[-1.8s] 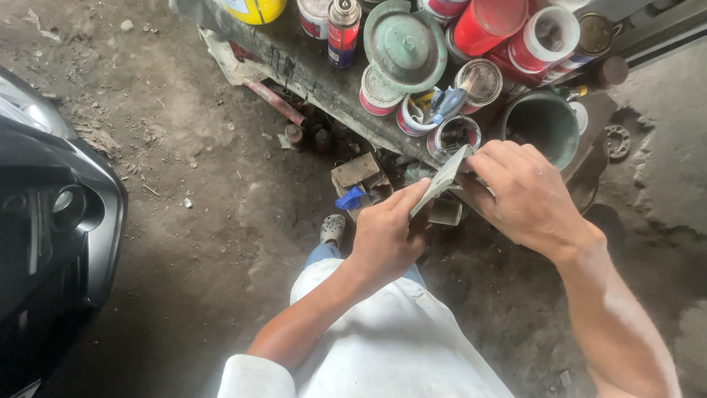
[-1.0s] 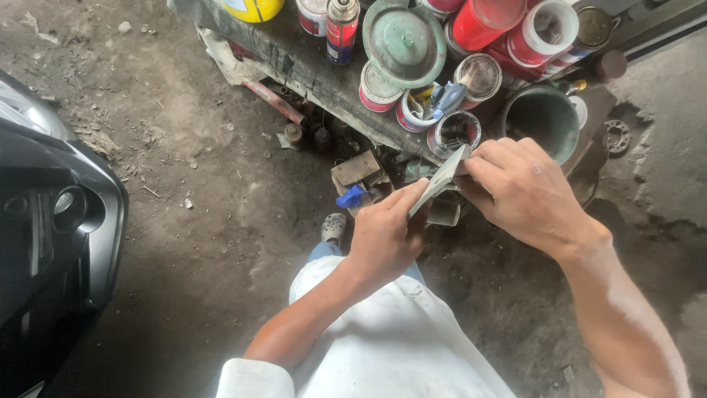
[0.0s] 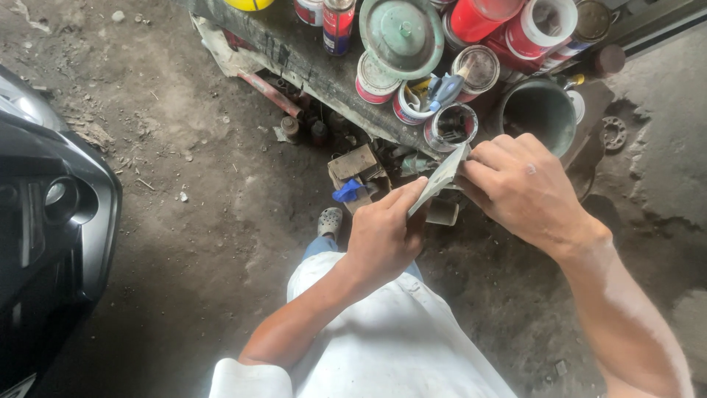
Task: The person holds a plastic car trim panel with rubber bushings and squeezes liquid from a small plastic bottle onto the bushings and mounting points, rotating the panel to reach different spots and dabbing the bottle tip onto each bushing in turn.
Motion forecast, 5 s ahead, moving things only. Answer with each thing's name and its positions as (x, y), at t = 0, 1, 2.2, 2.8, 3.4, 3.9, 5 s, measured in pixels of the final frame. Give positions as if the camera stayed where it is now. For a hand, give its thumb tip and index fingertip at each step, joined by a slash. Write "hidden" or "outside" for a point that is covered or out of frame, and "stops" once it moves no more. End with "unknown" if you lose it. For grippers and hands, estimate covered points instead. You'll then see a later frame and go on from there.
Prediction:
gray plastic car trim panel: (441, 180) (438, 179) (453, 191) (456, 184) (449, 180) (353, 200) (428, 165)
small white plastic squeeze bottle: hidden hidden (489, 181) (489, 181) (489, 181) (489, 181) (557, 213)
left hand: (421, 213)/(426, 177) (419, 209)/(420, 177) (423, 231)/(431, 188) (419, 237)/(434, 191) (411, 227)/(426, 191) (318, 221)/(318, 219) (395, 209)/(393, 184)
right hand: (459, 184)/(468, 172) (477, 199)/(468, 173) (438, 240)/(467, 203) (453, 275)/(471, 217) (510, 256)/(532, 209) (450, 217)/(469, 212) (555, 227)/(567, 187)

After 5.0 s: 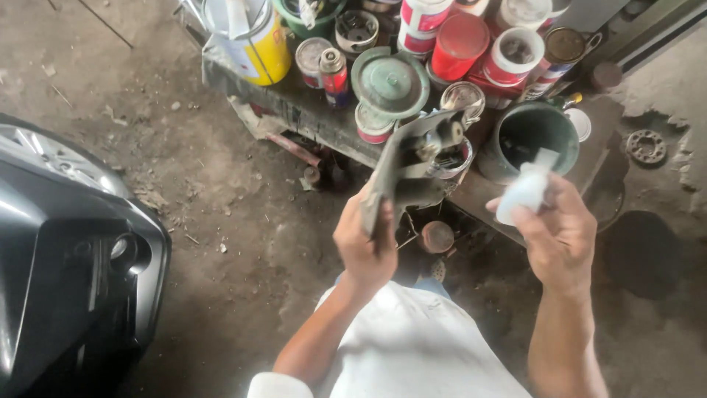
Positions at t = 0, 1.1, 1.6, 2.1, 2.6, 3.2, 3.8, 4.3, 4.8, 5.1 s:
gray plastic car trim panel: (402, 168) (409, 185) (406, 182) stops
small white plastic squeeze bottle: (524, 195) (461, 176) (452, 173) (450, 172) (448, 173) (448, 175) stops
left hand: (383, 205)/(377, 186) (399, 221)/(387, 171) (397, 216)/(386, 170) (397, 215)/(385, 170) stops
right hand: (525, 207)/(529, 173) (449, 185)/(456, 151) (445, 182)/(446, 148) (444, 181)/(445, 148) (443, 181)/(442, 148) (445, 185)/(444, 152) stops

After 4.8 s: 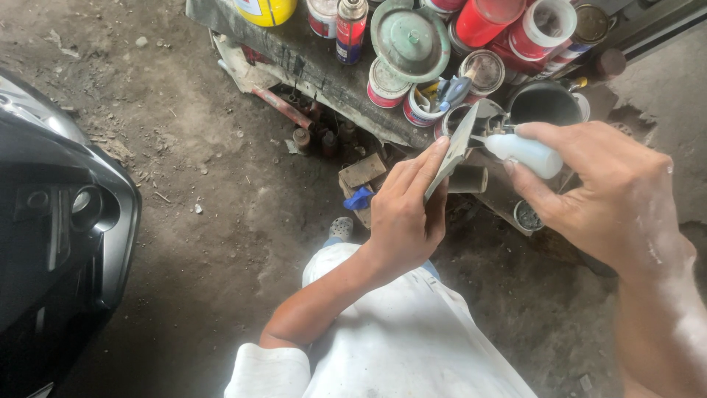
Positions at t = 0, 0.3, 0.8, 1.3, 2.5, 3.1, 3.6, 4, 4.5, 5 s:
gray plastic car trim panel: (456, 151) (455, 151) (447, 151) (430, 139) (454, 194) (475, 204) (434, 222) (432, 235) (446, 244) (424, 235)
small white plastic squeeze bottle: (524, 153) (522, 152) (529, 154) (568, 174) (621, 234) (633, 259) (613, 256) (528, 236) (537, 231) (625, 238)
left hand: (441, 183)/(444, 136) (440, 182)/(443, 136) (434, 180)/(435, 136) (405, 199)/(410, 151) (363, 160)/(366, 159) (385, 170)/(395, 169) (392, 213)/(397, 206) (381, 218)/(385, 211) (380, 217)/(386, 217) (381, 215)/(381, 215)
right hand: (513, 161)/(527, 124) (512, 161)/(525, 125) (516, 163)/(535, 129) (566, 187)/(576, 173) (590, 250)/(608, 237) (615, 270)/(618, 262) (593, 271)/(605, 256) (518, 251)/(525, 233) (507, 250)/(516, 225) (594, 251)/(608, 238)

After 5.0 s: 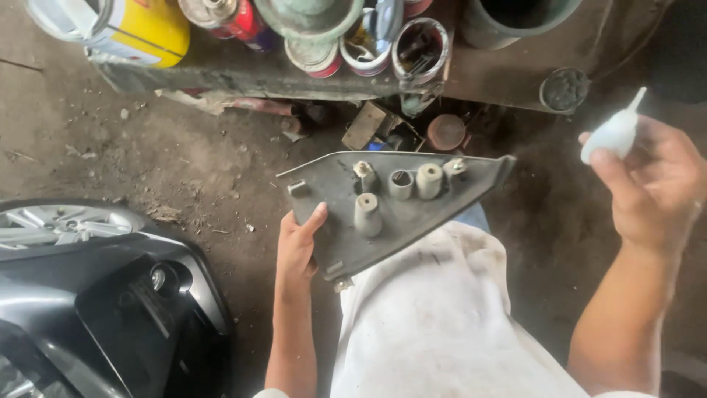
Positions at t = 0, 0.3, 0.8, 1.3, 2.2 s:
gray plastic car trim panel: (384, 205) (377, 187) (377, 177) (362, 176) (175, 169)
small white plastic squeeze bottle: (612, 135) (535, 109) (495, 69) (496, 59) hidden
left hand: (323, 207)/(328, 204) (338, 203)/(339, 203) (348, 213)/(348, 213) (326, 213)/(324, 206) (162, 204)/(159, 201)
right hand: (592, 153)/(613, 123) (523, 115)/(535, 104) (491, 72)/(500, 63) (481, 117)/(486, 109) (188, 154)/(183, 139)

